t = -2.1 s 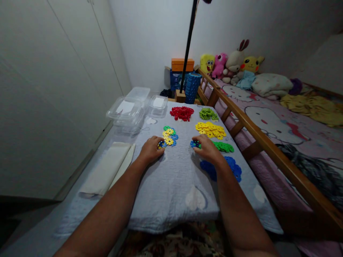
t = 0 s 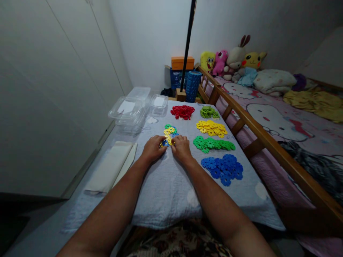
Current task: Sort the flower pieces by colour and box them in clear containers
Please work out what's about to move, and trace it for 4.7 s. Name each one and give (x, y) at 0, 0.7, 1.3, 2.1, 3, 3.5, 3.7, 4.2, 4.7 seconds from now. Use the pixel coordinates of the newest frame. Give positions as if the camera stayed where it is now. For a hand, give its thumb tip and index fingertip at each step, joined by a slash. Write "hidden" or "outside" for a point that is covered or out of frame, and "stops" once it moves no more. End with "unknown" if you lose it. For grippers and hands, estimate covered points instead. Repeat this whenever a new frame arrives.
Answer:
yellow flower piece: (170, 141) (209, 123) (207, 122) hidden hidden hidden hidden hidden hidden
blue flower piece: hidden (174, 143) (174, 143) (175, 146) (220, 160) hidden hidden hidden hidden
yellow flower piece: (171, 130) (171, 130) (171, 130) (171, 130) (171, 130) (171, 130) (171, 130) (171, 133) (171, 137)
right hand: (172, 145)/(171, 143) (208, 124)/(207, 123) (205, 123)/(204, 120) (176, 148)/(176, 142) (218, 165)/(214, 157) (214, 156)/(211, 149) (191, 149)/(188, 144) (170, 133)/(167, 126) (174, 138)/(169, 134)

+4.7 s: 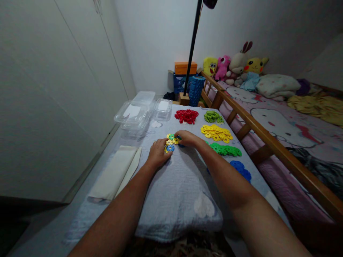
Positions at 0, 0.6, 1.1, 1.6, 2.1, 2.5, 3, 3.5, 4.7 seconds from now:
yellow flower piece: (175, 141) (185, 133) (216, 127) hidden hidden hidden hidden hidden hidden
green flower piece: hidden (180, 141) (180, 141) (180, 141) (180, 141) (179, 142) (187, 141) (212, 146) hidden
right hand: (178, 143)/(174, 139) (187, 137)/(184, 132) (217, 131)/(216, 126) (219, 128)/(219, 124) (183, 148)/(182, 141) (178, 145)/(178, 141) (187, 143)/(185, 139) (213, 148)/(209, 142) (181, 150)/(179, 143)

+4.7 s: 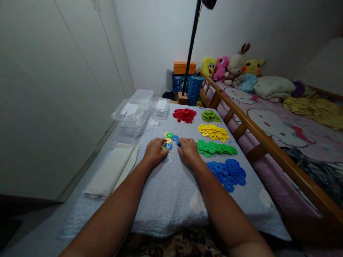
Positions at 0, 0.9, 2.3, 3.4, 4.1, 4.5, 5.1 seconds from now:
blue flower piece: (179, 143) (184, 148) (234, 162) hidden hidden hidden hidden
blue flower piece: (168, 146) (168, 146) (168, 146) (170, 148) (216, 159) (229, 166) hidden
right hand: (179, 148)/(177, 141) (184, 151)/(181, 144) (236, 163)/(230, 155) (171, 151)/(171, 146) (218, 164)/(214, 156) (226, 172)/(222, 163) (182, 148)/(178, 141)

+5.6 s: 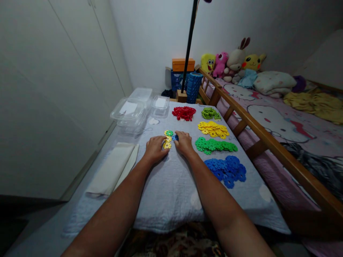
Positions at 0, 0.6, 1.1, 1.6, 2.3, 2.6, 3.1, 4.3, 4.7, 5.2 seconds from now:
blue flower piece: (176, 138) (190, 146) (232, 159) (233, 160) hidden hidden hidden hidden hidden hidden
green flower piece: (169, 133) (169, 133) (169, 133) (169, 133) (170, 133) (169, 132) (206, 135) hidden hidden hidden
yellow flower piece: (168, 139) (168, 139) (168, 139) (168, 139) (168, 139) (168, 139) (168, 139) (168, 139) (169, 138) (197, 125)
right hand: (175, 140)/(175, 132) (190, 149)/(187, 140) (230, 163)/(224, 153) (230, 162)/(224, 152) (172, 135)/(169, 131) (169, 135)/(169, 130) (207, 139)/(201, 133) (178, 141)/(174, 137) (171, 140)/(168, 136) (199, 126)/(198, 125)

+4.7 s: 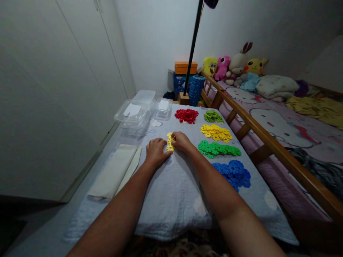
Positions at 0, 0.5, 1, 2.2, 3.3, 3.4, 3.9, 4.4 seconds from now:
yellow flower piece: (171, 141) (200, 128) (218, 126) hidden hidden hidden hidden hidden
yellow flower piece: (170, 148) (170, 148) (170, 148) (171, 147) (221, 128) (220, 128) hidden hidden
left hand: (170, 152)/(167, 143) (170, 151)/(169, 145) (170, 150)/(169, 146) (161, 144)/(164, 142) (164, 146)/(163, 142) stops
right hand: (173, 143)/(171, 138) (202, 128)/(201, 128) (220, 129)/(220, 128) (173, 147)/(171, 145) (221, 128)/(221, 128) (222, 128)/(221, 128) (184, 131)/(181, 132) (170, 137)/(170, 134)

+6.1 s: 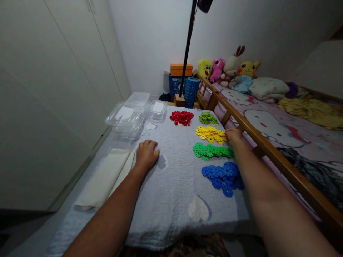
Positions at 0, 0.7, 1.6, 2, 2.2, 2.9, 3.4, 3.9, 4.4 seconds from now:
clear plastic lid with white label: (124, 114) (124, 114) (125, 113) (125, 113) (124, 113) (127, 115) (131, 116) (156, 129) (169, 142)
left hand: (158, 150)/(157, 145) (158, 150)/(157, 145) (137, 129)/(136, 122) (130, 126)/(130, 122) (129, 126)/(130, 122) (129, 125)/(132, 125) (133, 126)/(136, 126) (155, 141)/(159, 141) (174, 158)/(173, 159)

